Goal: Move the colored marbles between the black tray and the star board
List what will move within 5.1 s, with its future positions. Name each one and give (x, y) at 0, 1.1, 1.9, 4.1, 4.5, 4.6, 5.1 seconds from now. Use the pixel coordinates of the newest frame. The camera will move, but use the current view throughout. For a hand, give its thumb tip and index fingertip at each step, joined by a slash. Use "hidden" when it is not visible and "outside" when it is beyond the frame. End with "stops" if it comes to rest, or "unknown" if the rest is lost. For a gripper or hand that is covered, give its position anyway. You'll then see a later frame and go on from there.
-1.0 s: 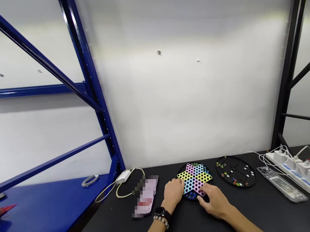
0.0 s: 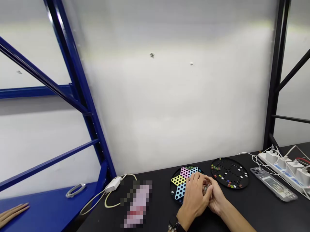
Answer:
star-shaped checkers board with round black base: (187, 184) (187, 184) (192, 188) (187, 191) stops
handful of colored marbles: (205, 188) (205, 189) (220, 174) hidden hidden hidden hidden
left hand: (210, 184)/(208, 181) (203, 181)/(203, 182) (190, 187)/(188, 181) unknown
right hand: (203, 175)/(202, 183) (200, 175)/(200, 186) (213, 172)/(214, 170) (191, 199)/(197, 178) (194, 182)/(195, 177) (194, 181)/(195, 176) (196, 175)/(196, 177)

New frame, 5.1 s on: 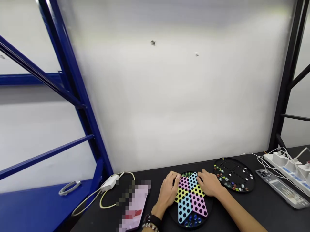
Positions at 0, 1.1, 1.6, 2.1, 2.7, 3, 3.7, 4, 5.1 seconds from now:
star-shaped checkers board with round black base: (190, 196) (193, 195) (195, 197) (197, 197) (198, 202) stops
left hand: (179, 175)/(182, 180) (189, 193)/(182, 180) (187, 185)/(185, 181) (188, 181)/(187, 179) (185, 183)/(184, 191) (187, 182)/(184, 189) (187, 181)/(185, 187) (187, 182)/(186, 184) (186, 181)/(182, 190)
right hand: (198, 177)/(198, 179) (214, 165)/(216, 162) (194, 200)/(193, 179) (196, 200)/(195, 179) (197, 202)/(195, 181) (196, 199)/(195, 181) (194, 193)/(197, 183) (194, 194)/(196, 183) (195, 192)/(197, 182)

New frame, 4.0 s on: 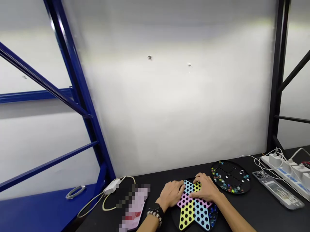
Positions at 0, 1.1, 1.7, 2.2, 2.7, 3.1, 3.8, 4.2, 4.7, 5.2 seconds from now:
star-shaped checkers board with round black base: (194, 202) (194, 203) (195, 206) (195, 205) (193, 204) (193, 204) (193, 204) (195, 205) (193, 202) (190, 185)
handful of colored marbles: hidden hidden hidden (204, 174) (214, 177) (212, 178) (212, 177) (206, 180) (225, 174) hidden
left hand: (184, 184)/(184, 186) (184, 183)/(180, 192) (186, 187)/(179, 198) (207, 165)/(204, 168) (177, 192)/(182, 188) (179, 193)/(181, 192) (178, 188)/(179, 191) (206, 174)/(208, 176) outside/(211, 205) (173, 203)/(186, 199)
right hand: (190, 195)/(193, 185) (191, 193)/(193, 184) (191, 196)/(194, 184) (202, 164)/(199, 175) (210, 167)/(213, 172) (209, 168)/(210, 173) (209, 166)/(208, 172) (201, 167)/(202, 176) (222, 167)/(223, 171) (198, 184)/(197, 183)

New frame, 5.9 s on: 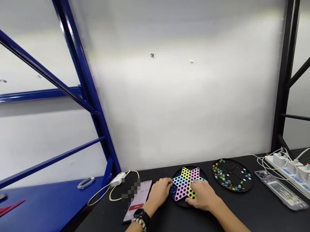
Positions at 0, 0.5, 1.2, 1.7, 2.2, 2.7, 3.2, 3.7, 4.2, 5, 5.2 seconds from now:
star-shaped checkers board with round black base: (189, 184) (186, 189) (188, 192) (188, 192) (188, 192) (186, 194) (187, 195) (189, 192) stops
handful of blue marbles: (173, 190) (173, 184) (173, 176) (208, 176) (223, 170) hidden hidden hidden hidden hidden hidden
left hand: (170, 182)/(172, 184) (173, 188)/(175, 187) (176, 167)/(178, 179) (211, 170)/(208, 171) (196, 168)/(195, 168) (186, 195)/(184, 177) (186, 196)/(186, 178) (181, 186)/(184, 176) (182, 188)/(185, 179) stops
right hand: (188, 198)/(192, 193) (183, 201)/(186, 203) (194, 167)/(192, 180) (204, 163)/(204, 171) (216, 161)/(218, 168) (193, 184)/(193, 173) (188, 195)/(189, 179) (207, 171)/(205, 170) (225, 173)/(224, 171) (227, 161)/(226, 162) (231, 162)/(229, 162)

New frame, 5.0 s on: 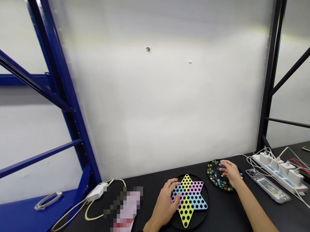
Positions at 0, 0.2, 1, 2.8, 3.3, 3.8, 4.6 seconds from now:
left hand: (178, 194)/(181, 185) (179, 194)/(182, 185) (179, 193)/(181, 186) (180, 191)/(181, 194) stops
right hand: (222, 162)/(221, 163) (226, 163)/(224, 163) (226, 160)/(223, 161) (229, 181)/(232, 182) (218, 172)/(220, 177) (221, 162)/(219, 166) (200, 184)/(198, 188)

